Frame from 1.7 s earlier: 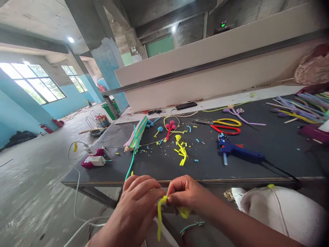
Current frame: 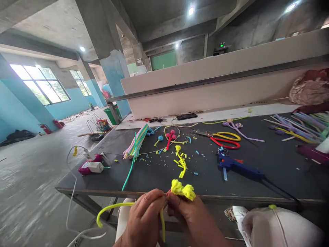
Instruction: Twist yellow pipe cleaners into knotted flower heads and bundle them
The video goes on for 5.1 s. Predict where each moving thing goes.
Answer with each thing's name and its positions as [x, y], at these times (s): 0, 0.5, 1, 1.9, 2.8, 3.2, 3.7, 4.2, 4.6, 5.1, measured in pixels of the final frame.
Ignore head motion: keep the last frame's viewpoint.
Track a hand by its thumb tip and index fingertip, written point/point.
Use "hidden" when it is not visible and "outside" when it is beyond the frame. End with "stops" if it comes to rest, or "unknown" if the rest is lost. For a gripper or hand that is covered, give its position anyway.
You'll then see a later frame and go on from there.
yellow two-headed pipe cleaner flower with long stem: [170, 195] [169, 193] [170, 203] [170, 189] [150, 156] [149, 157] [153, 159] [158, 161] [185, 166] [187, 168]
left hand: [161, 205]/[167, 199] [162, 201]/[167, 203] [167, 216]/[169, 215] [163, 199]/[168, 202] [149, 154]/[148, 156] [150, 156]/[149, 157] [153, 159]/[152, 162] [158, 162]/[157, 163] [181, 177]/[187, 170] [182, 181]/[189, 175]
right hand: [168, 193]/[169, 202] [166, 189]/[169, 201] [164, 199]/[171, 205] [168, 187]/[168, 191] unknown

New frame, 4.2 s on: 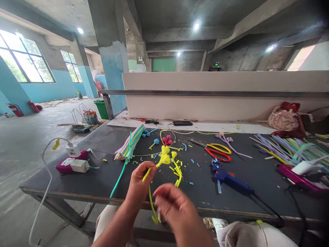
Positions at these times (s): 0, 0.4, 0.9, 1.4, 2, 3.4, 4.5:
yellow two-headed pipe cleaner flower with long stem: [157, 167] [186, 176] [187, 178] [192, 188] [191, 186] [190, 191] [187, 188]
left hand: [157, 168]/[155, 169] [180, 187]/[187, 181] [182, 192]/[190, 186] [190, 189]/[197, 206] [186, 200]/[187, 210] [188, 194]/[186, 201] [179, 194]/[181, 200]
right hand: [168, 218]/[162, 207] [184, 177]/[183, 176] [185, 178]/[183, 183] [192, 180]/[190, 187] [190, 178]/[191, 186] [193, 188]/[192, 191] [183, 186]/[179, 189]

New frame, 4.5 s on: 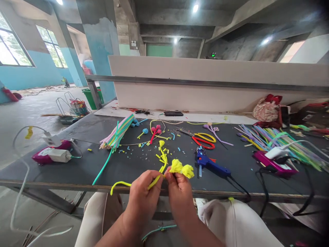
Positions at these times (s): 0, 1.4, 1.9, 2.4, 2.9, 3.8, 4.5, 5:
yellow two-headed pipe cleaner flower with long stem: [169, 172] [170, 174] [167, 175] [161, 180] [165, 174] [165, 176] [161, 186] [162, 173]
left hand: [161, 178]/[163, 183] [162, 184]/[168, 179] [159, 182]/[162, 185] [158, 182]/[156, 183] [154, 184]/[161, 180] [156, 180]/[156, 181] [155, 194]/[156, 194] [157, 178]/[156, 185]
right hand: [165, 171]/[162, 173] [168, 172]/[168, 179] [164, 174]/[164, 182] [161, 178]/[160, 183] [161, 174]/[162, 180] [163, 173]/[166, 183] [157, 186]/[158, 191] [160, 175]/[160, 179]

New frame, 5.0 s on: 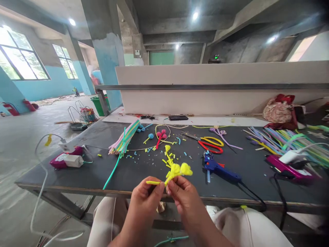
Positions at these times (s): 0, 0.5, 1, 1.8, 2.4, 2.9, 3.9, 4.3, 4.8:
yellow two-headed pipe cleaner flower with long stem: [169, 179] [172, 181] [168, 188] [171, 183] [173, 175] [172, 175] [168, 172] [169, 167] [148, 159]
left hand: [164, 184]/[164, 190] [165, 186]/[166, 192] [164, 193]/[166, 198] [169, 182]/[166, 168] [177, 175]/[171, 169] [174, 171]/[171, 170] [173, 169]/[168, 173] [173, 168]/[169, 171] [152, 157]/[151, 162]
right hand: [168, 181]/[168, 184] [167, 181]/[167, 188] [166, 185]/[167, 190] [168, 180]/[172, 189] [176, 172]/[170, 178] [170, 178]/[174, 187] [169, 187]/[170, 179] [174, 173]/[175, 180] [166, 149]/[167, 146]

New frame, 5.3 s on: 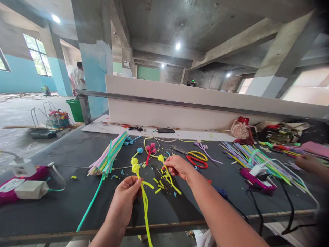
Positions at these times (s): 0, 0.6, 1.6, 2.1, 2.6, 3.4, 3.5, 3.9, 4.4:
yellow two-headed pipe cleaner flower with long stem: [140, 180] [161, 160] [166, 169] [166, 166] [166, 170] [171, 174] [171, 174] [168, 173] [168, 172]
yellow single-headed pipe cleaner flower: [167, 171] [181, 173] [175, 170] [184, 170] [179, 173] [176, 170] stops
left hand: [144, 178]/[142, 184] [165, 154]/[162, 154] [170, 164]/[169, 166] [169, 164]/[168, 165] [170, 164]/[168, 168] [174, 170]/[173, 173] [175, 172]/[173, 172] stops
right hand: [162, 162]/[161, 161] [177, 161]/[176, 164] [173, 165]/[172, 163] [184, 162]/[182, 163] [179, 166]/[180, 168] [173, 167]/[174, 168] stops

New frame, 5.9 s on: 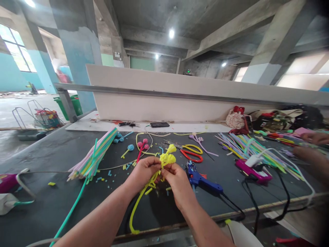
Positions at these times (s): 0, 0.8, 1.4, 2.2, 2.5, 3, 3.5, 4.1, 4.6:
left hand: [164, 166]/[163, 167] [164, 168]/[163, 164] [164, 168]/[163, 165] [165, 169]/[165, 165] [165, 168]/[165, 164] [168, 172]/[166, 169] [167, 168]/[165, 169] [163, 168]/[162, 171] [161, 168]/[160, 171]
right hand: [160, 168]/[162, 168] [164, 165]/[164, 168] [164, 163]/[164, 168] [164, 165]/[164, 168] [163, 166]/[164, 169] [164, 167]/[165, 171] [164, 165]/[164, 171] [165, 168]/[161, 172] [168, 173]/[163, 172]

